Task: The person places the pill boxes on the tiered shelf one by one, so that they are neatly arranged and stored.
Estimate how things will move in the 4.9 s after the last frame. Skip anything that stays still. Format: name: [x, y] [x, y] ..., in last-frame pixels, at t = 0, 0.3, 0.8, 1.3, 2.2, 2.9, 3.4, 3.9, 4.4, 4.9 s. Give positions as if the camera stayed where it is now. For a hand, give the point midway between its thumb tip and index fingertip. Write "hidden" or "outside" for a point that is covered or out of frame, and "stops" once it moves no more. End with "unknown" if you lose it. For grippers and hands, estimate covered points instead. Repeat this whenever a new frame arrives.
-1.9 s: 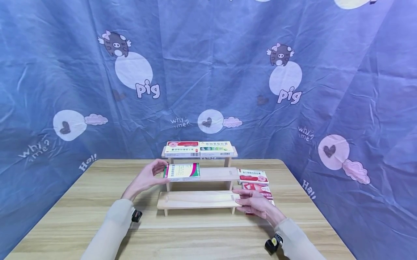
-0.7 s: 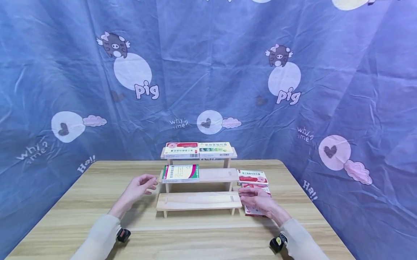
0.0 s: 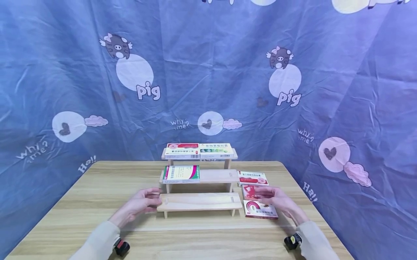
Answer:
white pill box with dark red arcs: [260, 209] [260, 209] [260, 209] [260, 210] [259, 211] [258, 210] [260, 200] [259, 188] [247, 184] [234, 181]
right hand: [262, 198] [266, 202] [270, 206] [273, 208] [273, 219] [274, 216] [277, 205] [276, 194] [265, 189] [252, 186]

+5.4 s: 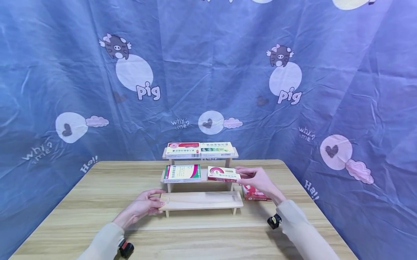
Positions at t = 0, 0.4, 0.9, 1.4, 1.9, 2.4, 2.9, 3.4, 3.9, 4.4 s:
right hand: [241, 179] [237, 177] [235, 178] [232, 178] [232, 178] [231, 178] [230, 178] [236, 175] [250, 177] [266, 185]

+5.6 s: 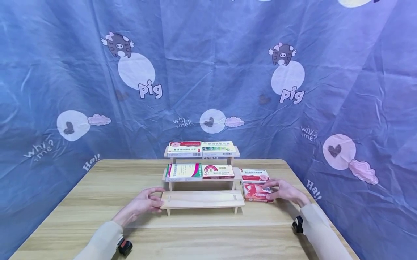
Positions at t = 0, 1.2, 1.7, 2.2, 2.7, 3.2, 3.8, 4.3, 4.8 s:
red pill box: [258, 192] [261, 192] [257, 193] [252, 195] [238, 199] [227, 197] [218, 198] [207, 198] [201, 196]
right hand: [270, 196] [275, 196] [273, 199] [268, 199] [255, 202] [243, 201] [233, 202] [221, 201] [214, 199]

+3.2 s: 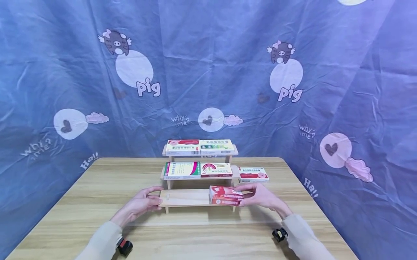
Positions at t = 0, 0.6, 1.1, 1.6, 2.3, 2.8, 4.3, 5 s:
red pill box: [225, 196] [216, 197] [206, 196] [199, 195] [187, 196] [181, 196] stops
right hand: [241, 199] [231, 200] [219, 199] [212, 197] [200, 198] [194, 198] [209, 195] [237, 183]

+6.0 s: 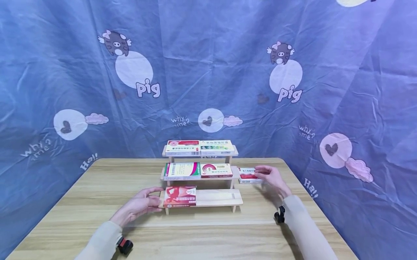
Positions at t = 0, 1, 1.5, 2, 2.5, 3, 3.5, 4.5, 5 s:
white pill box with red band: [253, 175] [254, 175] [253, 175] [252, 180] [253, 180] [257, 180] [258, 188] [239, 194] [231, 194]
right hand: [261, 173] [263, 177] [262, 179] [262, 185] [264, 185] [271, 185] [274, 191] [256, 195] [246, 196]

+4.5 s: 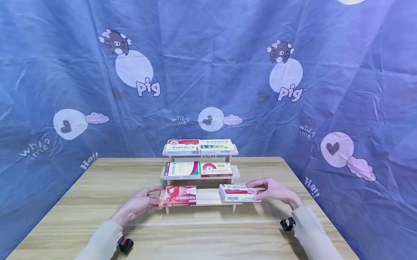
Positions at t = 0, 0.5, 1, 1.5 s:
white pill box with red band: [240, 193] [231, 193] [224, 193] [219, 196]
right hand: [256, 195] [247, 195] [239, 196] [235, 198]

